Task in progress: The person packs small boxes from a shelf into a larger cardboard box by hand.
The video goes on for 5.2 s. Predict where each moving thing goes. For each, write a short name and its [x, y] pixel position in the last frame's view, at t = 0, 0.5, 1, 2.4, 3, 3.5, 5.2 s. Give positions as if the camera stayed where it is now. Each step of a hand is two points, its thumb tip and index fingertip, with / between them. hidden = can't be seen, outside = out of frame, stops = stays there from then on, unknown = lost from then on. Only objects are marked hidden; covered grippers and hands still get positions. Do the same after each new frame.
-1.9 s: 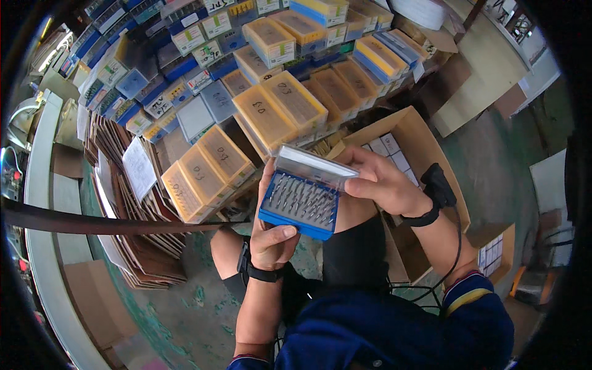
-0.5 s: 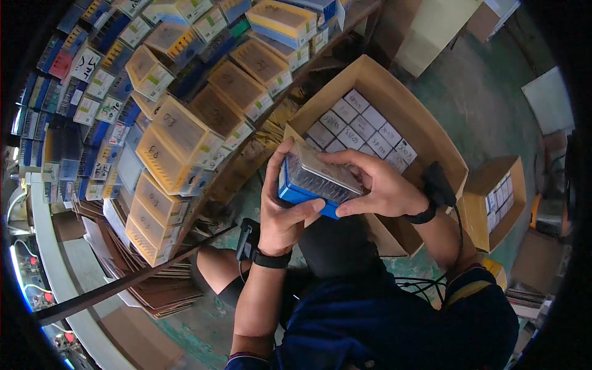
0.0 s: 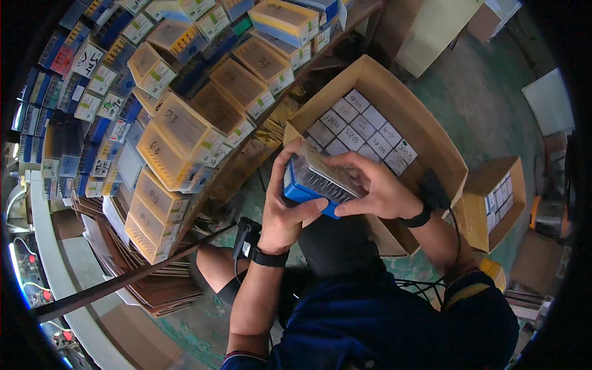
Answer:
blue drill bit case with clear lid: [321, 183] [319, 190] [318, 188] [315, 179] [308, 189] [286, 207] [245, 240]
left hand: [325, 201]/[299, 144] [317, 197]/[294, 151] [312, 191]/[299, 151] [318, 194]/[293, 148] [311, 211]/[284, 154] [283, 229]/[262, 171] [247, 259]/[224, 203]
right hand: [340, 217]/[326, 162] [342, 219]/[328, 166] [336, 215]/[328, 168] [330, 218]/[324, 163] [330, 215]/[318, 172] [304, 229]/[296, 186] [263, 269]/[256, 219]

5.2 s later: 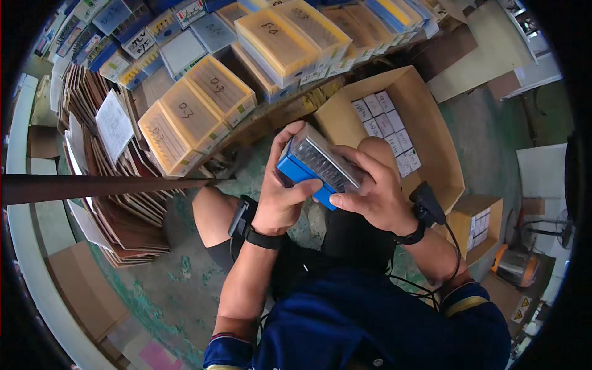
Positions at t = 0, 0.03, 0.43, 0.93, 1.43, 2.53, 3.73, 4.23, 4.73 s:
blue drill bit case with clear lid: [319, 166] [320, 167] [326, 175] [330, 171] [333, 190] [334, 193] [318, 174] [308, 172] [308, 175]
left hand: [322, 185]/[300, 123] [323, 185]/[300, 124] [331, 192]/[311, 131] [317, 181]/[312, 128] [327, 212]/[328, 150] [328, 189]/[327, 152] [294, 155]/[311, 154] [303, 180]/[299, 150] [303, 196]/[292, 146]
right hand: [335, 202]/[334, 149] [336, 203]/[334, 149] [345, 210]/[341, 159] [342, 214]/[346, 151] [347, 237]/[349, 160] [350, 228]/[349, 176] [326, 209]/[322, 156] [324, 204]/[322, 149] [322, 199]/[319, 152]

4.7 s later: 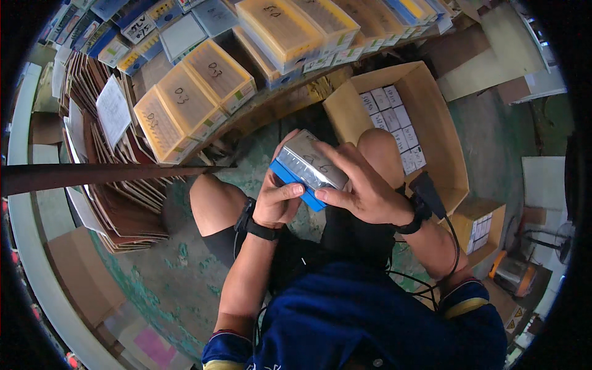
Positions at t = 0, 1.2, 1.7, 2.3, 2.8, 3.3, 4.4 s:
blue drill bit case with clear lid: [308, 168] [317, 171] [318, 167] [321, 168] [321, 172] [315, 173] [315, 177]
left hand: [301, 190]/[293, 136] [305, 206]/[301, 132] [318, 195]/[299, 130] [332, 204]/[297, 127] [334, 197]/[301, 131] [316, 199]/[297, 132] [324, 203]/[305, 130]
right hand: [321, 195]/[321, 144] [359, 168]/[338, 138] [363, 163]/[343, 135] [357, 187]/[342, 140] [346, 205]/[339, 149] [358, 184]/[344, 142] [341, 210]/[333, 154]

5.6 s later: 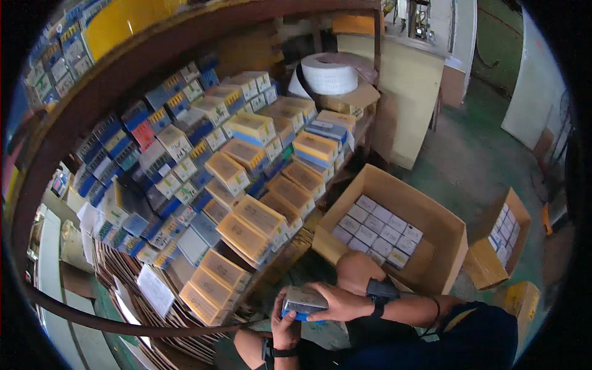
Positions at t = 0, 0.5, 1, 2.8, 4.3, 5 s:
blue drill bit case with clear lid: [304, 303] [305, 302] [314, 300] [291, 296] [284, 301] [280, 303]
left hand: [293, 313]/[287, 291] [295, 306]/[292, 289] [304, 304]/[297, 280] [262, 295]/[285, 279] [305, 319]/[265, 288] [306, 320]/[252, 292]
right hand: [310, 317]/[306, 286] [310, 316]/[306, 286] [321, 308]/[313, 283] [305, 315]/[286, 284] [314, 311]/[292, 287] [316, 311]/[294, 293]

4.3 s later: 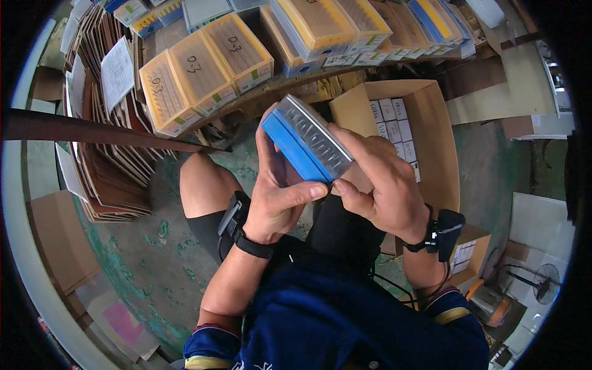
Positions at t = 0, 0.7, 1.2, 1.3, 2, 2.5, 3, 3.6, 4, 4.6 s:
blue drill bit case with clear lid: [307, 142] [303, 142] [317, 147] [319, 150] [309, 159] [314, 161] [312, 157] [312, 150] [319, 169] [320, 176]
left hand: [330, 193]/[281, 107] [333, 197]/[262, 100] [294, 152]/[311, 123] [291, 144]/[316, 128] [295, 143]/[305, 129] [286, 157]/[299, 121] [306, 149]/[306, 125] [306, 169]/[275, 135] [327, 196]/[311, 134] [329, 200]/[316, 153]
right hand: [339, 185]/[339, 129] [341, 188]/[340, 139] [311, 142]/[330, 101] [312, 153]/[326, 108] [314, 146]/[306, 137] [321, 171]/[318, 128] [318, 200]/[334, 116] [328, 185]/[340, 121] [324, 188]/[327, 131] [337, 190]/[332, 140]

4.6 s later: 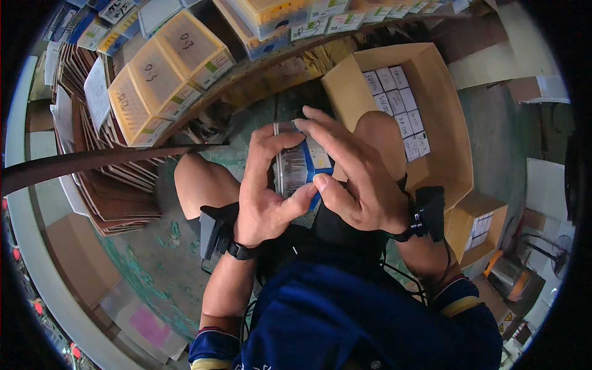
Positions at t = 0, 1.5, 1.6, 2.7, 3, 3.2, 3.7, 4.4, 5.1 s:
blue drill bit case with clear lid: [302, 165] [305, 175] [305, 175] [304, 172] [297, 167] [296, 166] [287, 169] [289, 176] [252, 122]
left hand: [316, 190]/[295, 139] [331, 211]/[299, 160] [331, 211]/[299, 159] [330, 212]/[293, 152] [311, 221]/[280, 138] [309, 223]/[283, 144] [302, 230]/[281, 157] [317, 211]/[295, 163] [247, 157]/[246, 110]
right hand: [322, 179]/[309, 123] [336, 212]/[310, 134] [336, 213]/[310, 134] [327, 206]/[314, 135] [318, 214]/[308, 125] [315, 213]/[308, 124] [304, 214]/[301, 124] [307, 215]/[306, 132] [276, 173]/[296, 84]

